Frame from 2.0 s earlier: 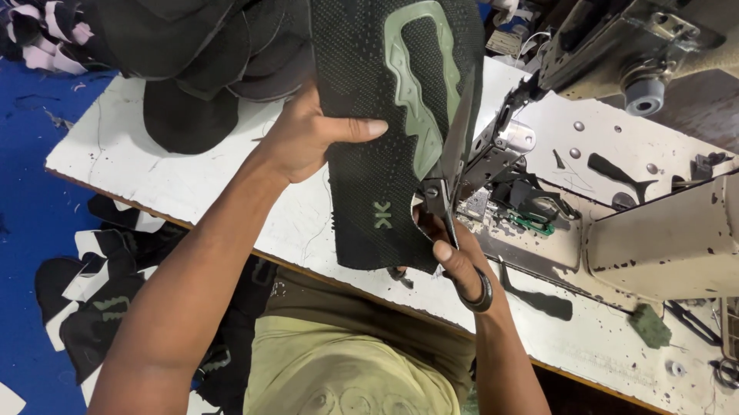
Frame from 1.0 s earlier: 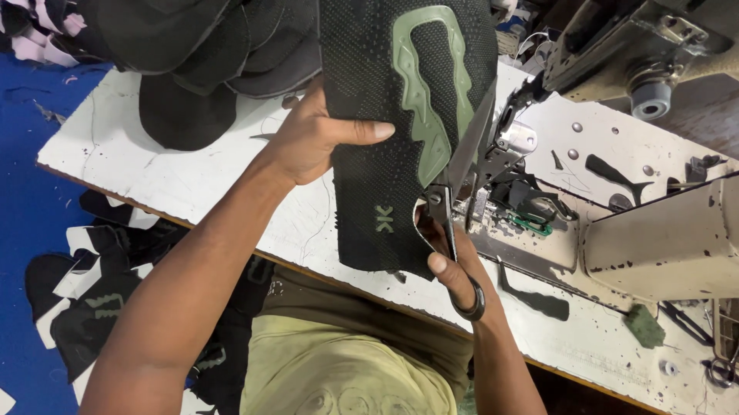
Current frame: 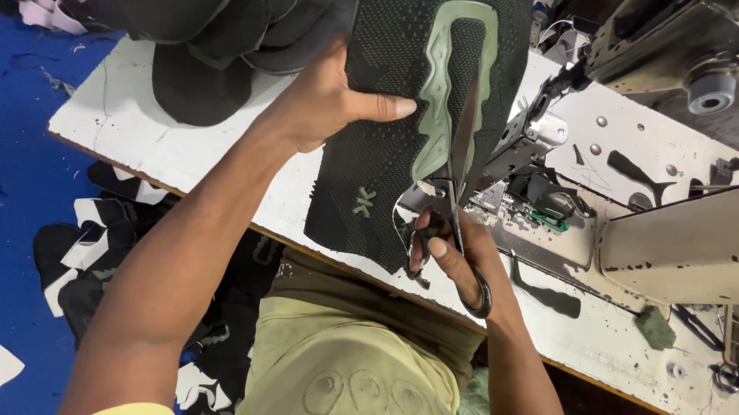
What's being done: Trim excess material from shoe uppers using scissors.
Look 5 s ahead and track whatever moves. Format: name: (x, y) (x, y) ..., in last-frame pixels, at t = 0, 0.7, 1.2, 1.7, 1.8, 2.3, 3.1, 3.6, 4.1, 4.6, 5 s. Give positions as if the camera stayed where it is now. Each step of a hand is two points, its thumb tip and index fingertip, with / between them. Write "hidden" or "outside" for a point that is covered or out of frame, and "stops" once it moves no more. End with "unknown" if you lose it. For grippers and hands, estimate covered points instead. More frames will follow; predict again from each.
large metal scissors with black handles: (448, 194) (443, 196) (438, 189) (435, 187) (428, 187) (437, 183) (434, 176) (431, 173) (430, 175) (427, 178) (421, 165)
black knit shoe upper with green trim: (427, 110) (436, 135) (428, 134) (415, 132) (410, 134) (418, 127) (424, 136) (424, 134) (413, 140) (410, 143) (407, 143)
left hand: (405, 109)/(407, 31) (399, 133)/(406, 64) (394, 131)/(398, 85) (401, 126)/(400, 79) (400, 128)/(400, 78) (408, 129)/(411, 105) (402, 135)/(408, 93) (401, 132)/(399, 108) (411, 123)/(411, 107) (400, 125)/(403, 111) (398, 130)/(403, 113)
right hand: (432, 245)/(421, 227) (423, 239)/(422, 229) (418, 224)/(419, 214) (409, 225)/(407, 209) (404, 227)/(402, 212) (408, 215)/(405, 215) (413, 224)/(409, 215) (411, 213)/(408, 202) (397, 225)/(394, 187) (405, 223)/(403, 216) (402, 216)/(395, 194)

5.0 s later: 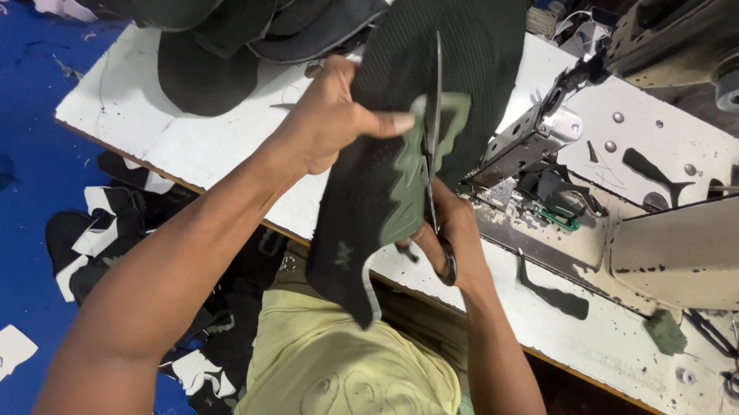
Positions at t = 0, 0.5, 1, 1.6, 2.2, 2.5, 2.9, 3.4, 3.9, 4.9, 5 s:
large metal scissors with black handles: (430, 164) (425, 166) (406, 112) (410, 108) (407, 163) (411, 160) (394, 148) (386, 148) (369, 141) (388, 133) (387, 136)
black knit shoe upper with green trim: (416, 141) (414, 145) (400, 137) (425, 125) (431, 157) (416, 161) (410, 145) (400, 144) (386, 140) (342, 121) (343, 121)
left hand: (406, 128)/(413, 109) (405, 118)/(408, 82) (371, 119)/(366, 77) (375, 128)/(365, 92) (348, 154)/(349, 98) (346, 164)/(343, 113) (339, 155)/(326, 82) (340, 154)/(348, 101) (321, 149)/(316, 108) (322, 131)/(316, 109) (323, 132)/(318, 111)
right hand: (409, 217)/(402, 194) (400, 216)/(406, 162) (375, 190)/(367, 183) (372, 196)/(363, 192) (391, 237)/(388, 241) (379, 241)/(381, 232) (376, 225)/(371, 229) (378, 235)/(375, 218) (379, 241)/(372, 219) (402, 234)/(404, 223) (405, 232)/(407, 227)

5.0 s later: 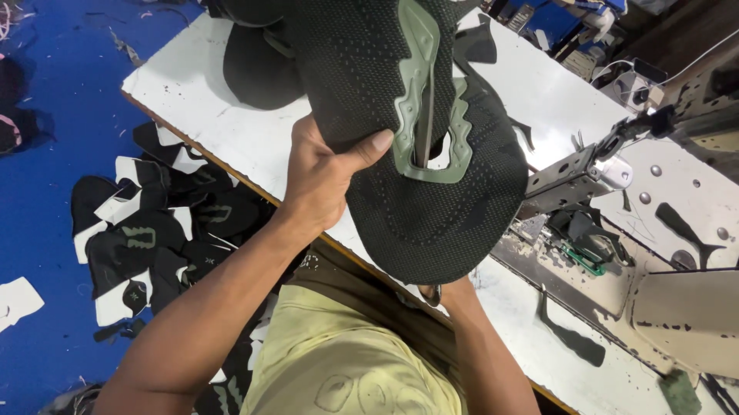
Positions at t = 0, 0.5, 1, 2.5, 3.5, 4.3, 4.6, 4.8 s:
large metal scissors with black handles: (423, 152) (429, 160) (434, 166) (428, 175) (441, 175) (463, 169) (466, 234) (517, 238)
black knit shoe upper with green trim: (410, 133) (415, 140) (421, 147) (405, 153) (423, 155) (453, 148) (431, 50) (435, 90)
left hand: (389, 140)/(388, 120) (400, 151)/(402, 138) (402, 146)/(402, 127) (393, 148)/(395, 124) (413, 153)/(413, 126) (447, 143)/(451, 104) (437, 31)/outside (463, 57)/(453, 3)
right hand: (426, 247)/(428, 244) (420, 248)/(425, 216) (428, 248)/(433, 217) (436, 241)/(440, 220) (429, 231)/(434, 207) (457, 222)/(452, 211) (457, 251)/(458, 261) (500, 263)/(486, 257)

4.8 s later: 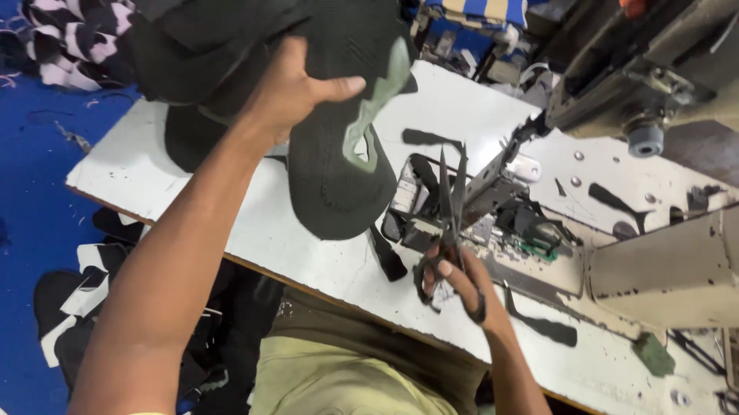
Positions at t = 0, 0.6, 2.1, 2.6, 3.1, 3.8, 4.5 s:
large metal scissors with black handles: (450, 234) (455, 207) (448, 290) (438, 288) (422, 279) (403, 238) (407, 217)
black knit shoe upper with green trim: (346, 115) (387, 181) (418, 47) hidden hidden hidden hidden
black knit shoe upper with green trim: hidden hidden hidden outside (277, 9) (345, 138) (336, 153)
left hand: (355, 84)/(339, 41) (395, 163)/(411, 129) outside outside unknown
right hand: (438, 260)/(429, 258) (437, 249)/(436, 241) (433, 311)/(432, 317) (427, 315)/(428, 316) (413, 318)/(412, 300) (386, 305)/(381, 259) (372, 293)/(375, 272)

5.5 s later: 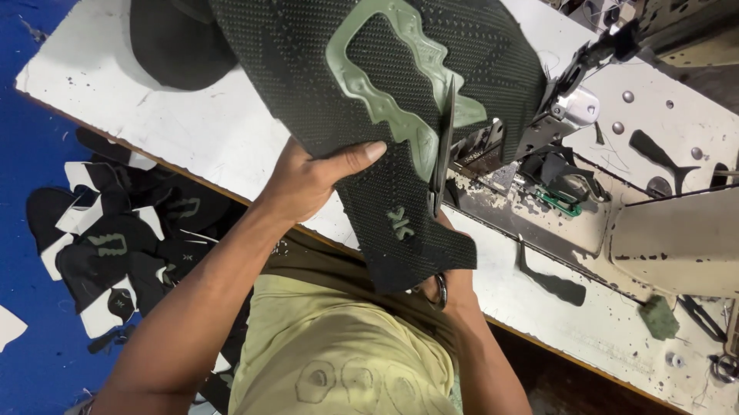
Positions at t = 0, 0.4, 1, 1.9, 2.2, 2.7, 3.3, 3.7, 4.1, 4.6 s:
large metal scissors with black handles: (438, 196) (446, 207) (448, 207) (436, 211) (437, 210) (414, 185) (391, 163) (437, 204) (439, 212) (439, 212)
black knit shoe upper with green trim: (393, 98) (401, 112) (417, 120) (422, 141) (420, 146) (410, 120) (382, 95) (424, 143) (432, 152) (425, 157)
left hand: (377, 154)/(381, 144) (378, 145)/(384, 120) (400, 138)/(406, 97) (394, 160)/(409, 113) (395, 168)/(407, 117) (371, 142)/(384, 91) (347, 116)/(348, 82) (406, 153)/(408, 102) (411, 158)/(401, 119) (412, 163)/(416, 134)
right hand: (403, 241)/(414, 200) (430, 264)/(429, 238) (429, 251)/(427, 245) (418, 256)/(418, 244) (415, 253)/(412, 241) (408, 226)/(412, 206) (386, 205)/(401, 194) (422, 258)/(412, 234) (418, 256)/(411, 239) (417, 252)/(409, 241)

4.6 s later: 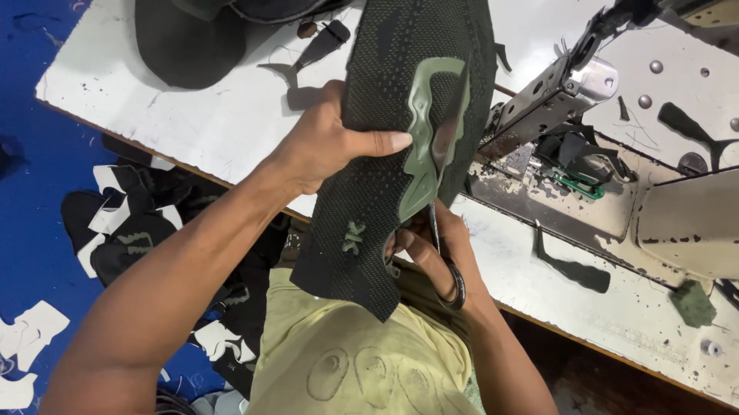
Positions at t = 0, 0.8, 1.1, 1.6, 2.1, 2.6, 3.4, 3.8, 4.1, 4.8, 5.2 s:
large metal scissors with black handles: (434, 196) (432, 193) (428, 194) (431, 194) (427, 193) (430, 195) (431, 195) (427, 195) (419, 189) (405, 158) (381, 123)
black knit shoe upper with green trim: (416, 138) (416, 142) (413, 143) (421, 149) (417, 150) (412, 157) (417, 153) (413, 163) (402, 160) (383, 145) (357, 144)
left hand: (401, 144)/(406, 115) (393, 161)/(406, 132) (390, 162)/(403, 130) (395, 170)/(406, 128) (402, 153)/(400, 132) (404, 153)/(409, 130) (403, 155)/(403, 129) (405, 148)/(404, 132) (394, 143)/(396, 129) (370, 126)/(367, 107) (334, 120)/(336, 79)
right hand: (411, 237)/(405, 227) (403, 238)/(396, 225) (409, 237)/(403, 233) (414, 239)/(406, 226) (405, 242)/(400, 218) (404, 237)/(400, 205) (407, 235)/(402, 205) (390, 240)/(398, 198) (392, 239)/(394, 206) (389, 210)/(388, 153) (352, 199)/(345, 167)

